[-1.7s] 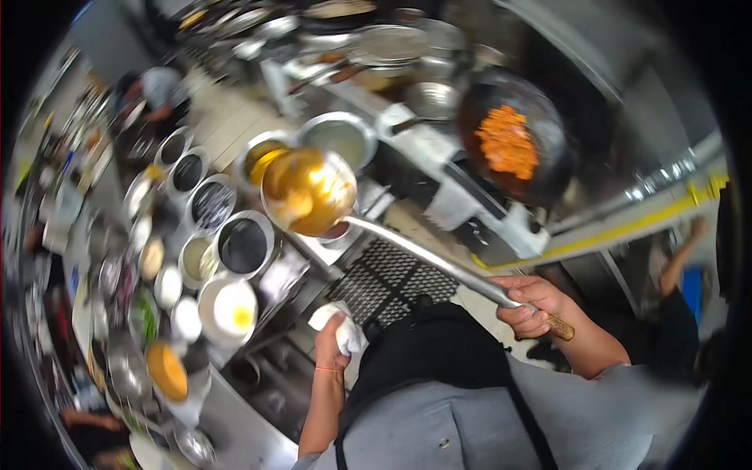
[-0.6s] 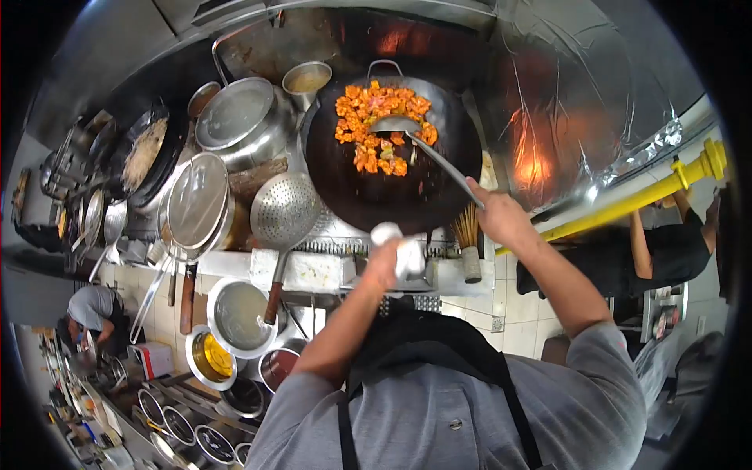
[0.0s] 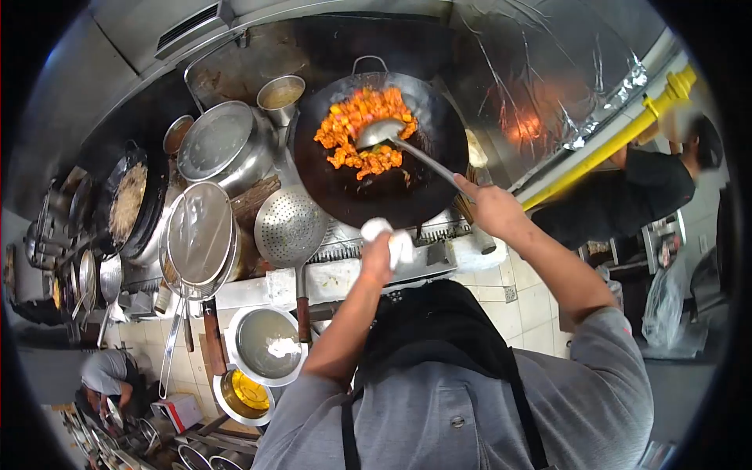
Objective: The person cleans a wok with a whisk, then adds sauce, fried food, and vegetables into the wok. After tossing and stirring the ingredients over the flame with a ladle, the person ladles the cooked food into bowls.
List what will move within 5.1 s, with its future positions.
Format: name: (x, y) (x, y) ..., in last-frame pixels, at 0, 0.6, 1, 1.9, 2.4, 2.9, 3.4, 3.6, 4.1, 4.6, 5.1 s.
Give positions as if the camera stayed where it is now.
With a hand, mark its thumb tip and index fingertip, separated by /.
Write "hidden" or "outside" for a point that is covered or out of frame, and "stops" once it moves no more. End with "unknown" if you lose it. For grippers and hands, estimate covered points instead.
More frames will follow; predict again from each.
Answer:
black wok: (381, 150) (379, 151) (369, 148) (375, 161) (368, 163) (391, 163) (528, 320) (589, 395) (618, 451) outside (630, 459)
long metal ladle with wooden grip: (421, 156) (418, 163) (444, 197) (420, 162) (425, 162) (460, 185) (548, 321) (574, 382) (584, 463) outside outside
white cloth: (391, 242) (390, 249) (387, 222) (392, 262) (393, 267) (391, 274) (402, 372) (457, 431) (543, 431) (577, 430) (588, 423)
left hand: (389, 233)/(396, 232) (388, 239)/(393, 239) (386, 206)/(395, 209) (388, 252)/(393, 249) (390, 249)/(396, 246) (394, 263)/(391, 257) (407, 356)/(415, 362) (465, 417)/(469, 420) (549, 425)/(549, 428) (582, 429)/(579, 433) (591, 424)/(589, 427)
right hand: (481, 205)/(463, 175) (480, 217)/(462, 181) (515, 245)/(493, 211) (485, 221)/(468, 187) (481, 221)/(470, 187) (481, 212)/(476, 201) (569, 358)/(552, 340) (576, 414)/(570, 394) outside outside outside

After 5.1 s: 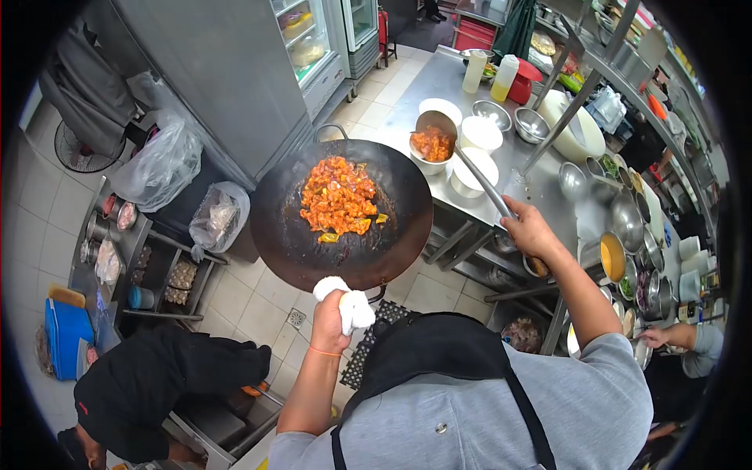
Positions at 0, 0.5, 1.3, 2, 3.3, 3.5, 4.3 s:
black wok: (342, 216) (337, 214) (334, 211) (348, 205) (356, 205) (356, 206) (350, 208)
long metal ladle with wooden grip: (479, 176) (477, 161) (394, 202) (394, 229) (486, 136) (491, 135) (389, 166)
white cloth: (349, 303) (343, 302) (345, 295) (357, 294) stops
left hand: (344, 292)/(349, 288) (340, 290)/(346, 288) (341, 283)/(348, 282) (355, 282)/(362, 281) stops
right hand: (505, 219)/(506, 195) (511, 218)/(513, 190) (435, 223)/(424, 204) (449, 256)/(432, 243) (503, 176)/(504, 157) (505, 170)/(508, 154) (434, 196)/(422, 167)

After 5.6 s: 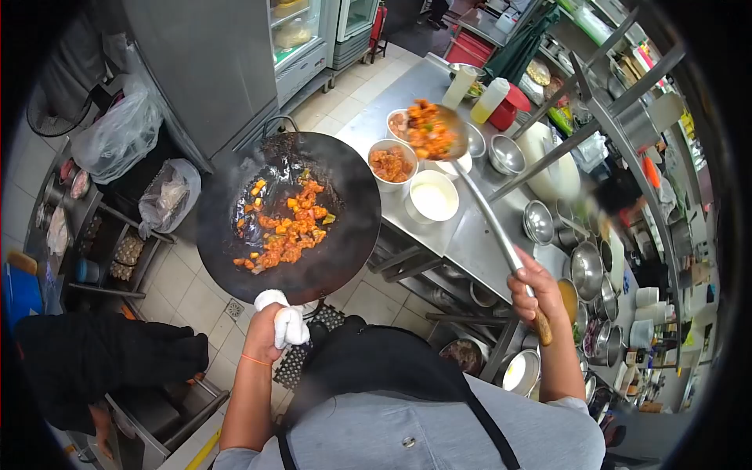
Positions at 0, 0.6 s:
right hand: (522, 270)/(511, 245) (497, 261)/(503, 238)

